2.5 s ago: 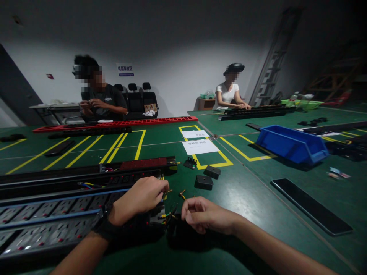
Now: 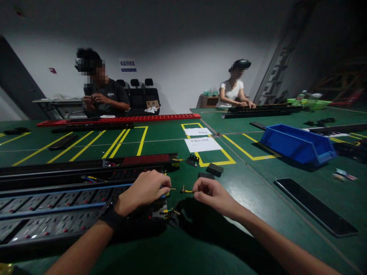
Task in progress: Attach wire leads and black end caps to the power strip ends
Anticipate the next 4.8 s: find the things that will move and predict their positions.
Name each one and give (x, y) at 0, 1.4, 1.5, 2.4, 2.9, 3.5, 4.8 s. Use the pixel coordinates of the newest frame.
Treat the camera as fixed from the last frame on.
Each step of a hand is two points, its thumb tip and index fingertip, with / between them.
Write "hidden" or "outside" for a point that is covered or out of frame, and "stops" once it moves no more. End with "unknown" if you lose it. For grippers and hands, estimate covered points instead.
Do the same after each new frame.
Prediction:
short yellow wire lead: (189, 191) (220, 221) stops
black plastic end cap: (206, 177) (205, 179) (205, 179) (189, 186) (186, 185) (179, 192) (170, 190)
right hand: (191, 195)/(195, 196) (215, 177)/(213, 181) (215, 175)/(215, 178) (196, 184)/(192, 183) (196, 185)/(195, 188) (190, 199)/(180, 195) (202, 179)/(200, 171)

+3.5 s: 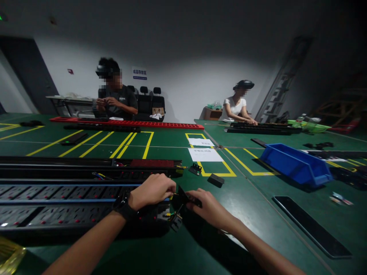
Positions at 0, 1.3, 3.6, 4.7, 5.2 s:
black plastic end cap: (182, 196) (174, 194) stops
right hand: (192, 205)/(183, 200) (204, 186)/(203, 179) (201, 192)/(198, 187) (211, 190)/(209, 189) (226, 240)/(219, 233)

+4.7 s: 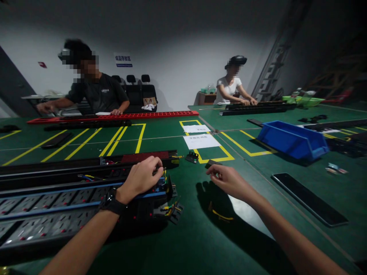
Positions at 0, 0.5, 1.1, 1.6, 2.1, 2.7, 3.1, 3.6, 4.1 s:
short yellow wire lead: (220, 215) (216, 211) (206, 212) (205, 214) (201, 213) (203, 216) stops
left hand: (161, 168)/(160, 169) (161, 167)/(160, 168) (160, 168)/(160, 168) (164, 166)/(164, 168) (191, 211)/(188, 211) (166, 180)/(165, 182) (156, 166)/(155, 166) (155, 166)/(154, 168) (152, 166)/(155, 166)
right hand: (209, 178)/(206, 177) (227, 226)/(219, 220) (213, 217)/(207, 217) (201, 209)/(202, 207) (196, 205)/(201, 197) (202, 172)/(205, 180) (205, 169)/(207, 178) stops

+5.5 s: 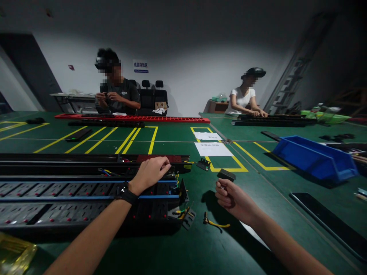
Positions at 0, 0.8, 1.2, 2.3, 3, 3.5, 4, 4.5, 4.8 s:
right hand: (216, 179)/(221, 188) (176, 172)/(174, 175) (176, 172)/(174, 176) (182, 169)/(176, 173) (182, 168)/(178, 173) (181, 169)/(179, 178) (181, 169)/(179, 176) (182, 169)/(182, 178) (182, 168)/(179, 175)

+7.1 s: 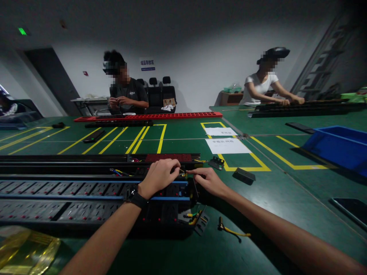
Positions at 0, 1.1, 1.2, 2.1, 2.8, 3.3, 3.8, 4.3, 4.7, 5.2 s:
left hand: (177, 169)/(178, 169) (179, 170)/(180, 172) (179, 170)/(180, 172) (180, 174)/(189, 173) (181, 173)/(186, 170) (180, 173)/(185, 173) (180, 173)/(186, 171) (181, 175)/(186, 173) (180, 174)/(185, 173) (179, 174)/(188, 171)
right hand: (195, 177)/(183, 174) (195, 179)/(186, 182) (195, 179)/(187, 182) (196, 180)/(184, 179) (195, 178)/(185, 177) (195, 181)/(184, 178) (195, 179)/(184, 177) (196, 180)/(183, 178) (196, 181)/(184, 181) (195, 175)/(188, 179)

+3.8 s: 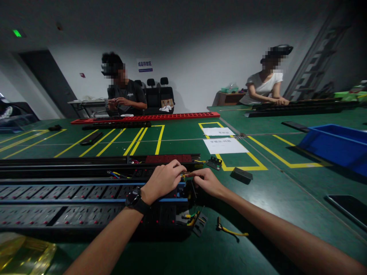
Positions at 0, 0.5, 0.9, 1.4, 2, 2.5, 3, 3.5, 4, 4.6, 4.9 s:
black plastic end cap: (241, 176) (241, 176) (241, 176) (241, 176) (241, 173) (240, 175) (236, 173) (235, 176) (236, 181) (236, 181) (233, 178)
right hand: (193, 180)/(183, 178) (194, 181)/(182, 179) (194, 181)/(183, 182) (193, 176)/(186, 180) (245, 169)/(244, 169) (247, 169)/(242, 166) (243, 172)/(242, 171) (239, 181)/(232, 174) (234, 187)/(226, 177) (233, 185)/(225, 179) (234, 184)/(224, 172)

